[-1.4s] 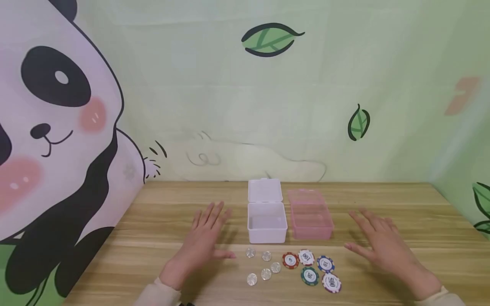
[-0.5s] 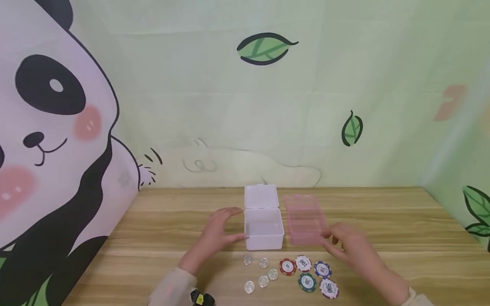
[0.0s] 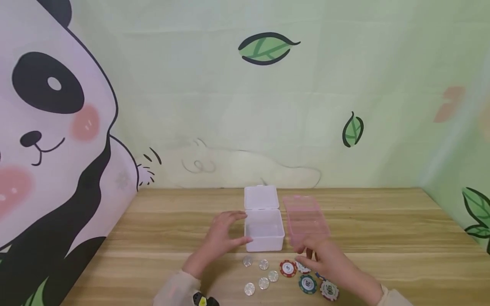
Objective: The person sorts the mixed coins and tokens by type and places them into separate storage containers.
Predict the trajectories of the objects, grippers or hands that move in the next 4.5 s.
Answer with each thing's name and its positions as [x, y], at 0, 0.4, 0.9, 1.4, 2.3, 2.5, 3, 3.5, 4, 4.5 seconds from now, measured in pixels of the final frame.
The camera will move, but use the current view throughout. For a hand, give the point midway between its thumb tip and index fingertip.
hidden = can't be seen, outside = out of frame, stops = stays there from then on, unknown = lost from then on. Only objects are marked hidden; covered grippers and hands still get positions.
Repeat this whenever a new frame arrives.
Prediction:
silver coin: [273, 276] [273, 276] [273, 276] [273, 276] [271, 275] [270, 274] [272, 274] [272, 271] [272, 254] [270, 232]
right hand: [289, 248] [278, 257] [272, 261] [267, 266] [266, 265] [266, 264] [266, 264] [267, 260] [268, 245] [268, 227]

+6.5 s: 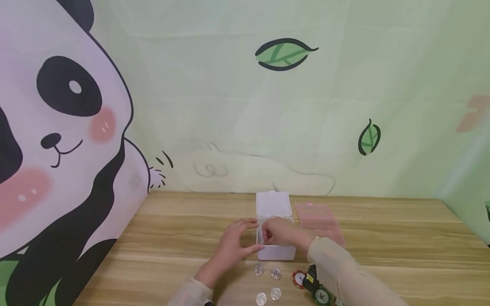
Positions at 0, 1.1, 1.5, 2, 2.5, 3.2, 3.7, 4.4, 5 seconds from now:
right hand: [262, 235] [264, 227] [269, 229] [272, 253] [271, 276] [271, 280] [270, 284] [271, 282] [270, 279]

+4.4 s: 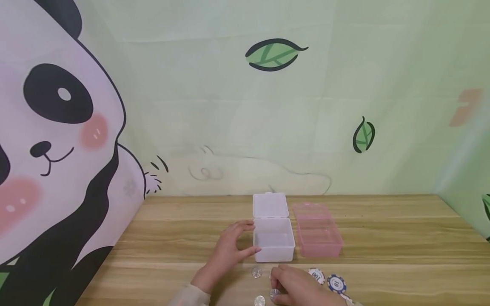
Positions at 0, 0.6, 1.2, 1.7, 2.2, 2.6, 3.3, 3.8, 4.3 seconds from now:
silver coin: [275, 293] [273, 293] [274, 271] [272, 246] [266, 237] [264, 242] [265, 245] hidden hidden
right hand: [268, 284] [267, 281] [269, 260] [267, 237] [261, 229] [260, 234] [261, 235] [263, 235] [263, 231]

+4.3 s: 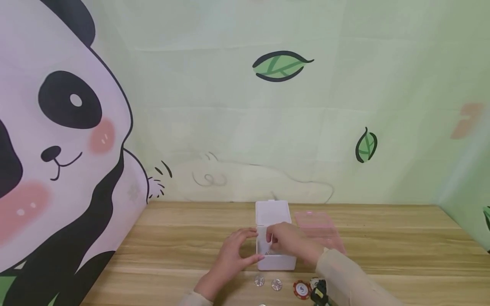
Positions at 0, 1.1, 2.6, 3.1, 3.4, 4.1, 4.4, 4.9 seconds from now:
right hand: [266, 238] [273, 237] [261, 283] [258, 293] stops

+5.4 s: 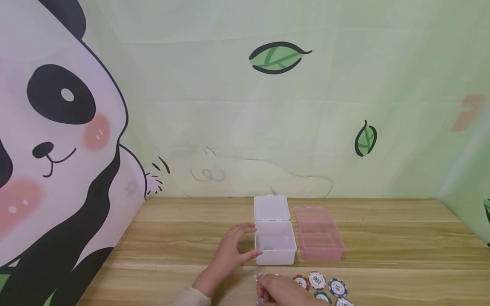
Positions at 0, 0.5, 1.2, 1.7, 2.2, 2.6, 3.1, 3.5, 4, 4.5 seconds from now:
silver coin: [261, 302] [259, 301] [259, 297] [263, 276] [267, 254] [268, 244] [268, 241] [269, 243] stops
right hand: [256, 291] [254, 289] [255, 283] [259, 264] [263, 244] [264, 233] [264, 232] [264, 234] [265, 236] [266, 237]

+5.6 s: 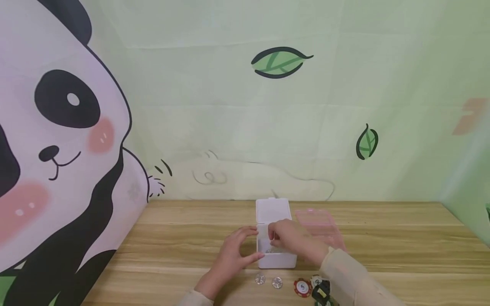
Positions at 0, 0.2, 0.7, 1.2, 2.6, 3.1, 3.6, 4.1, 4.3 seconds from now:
right hand: [268, 235] [267, 234] [268, 234] [269, 244] [271, 272] stops

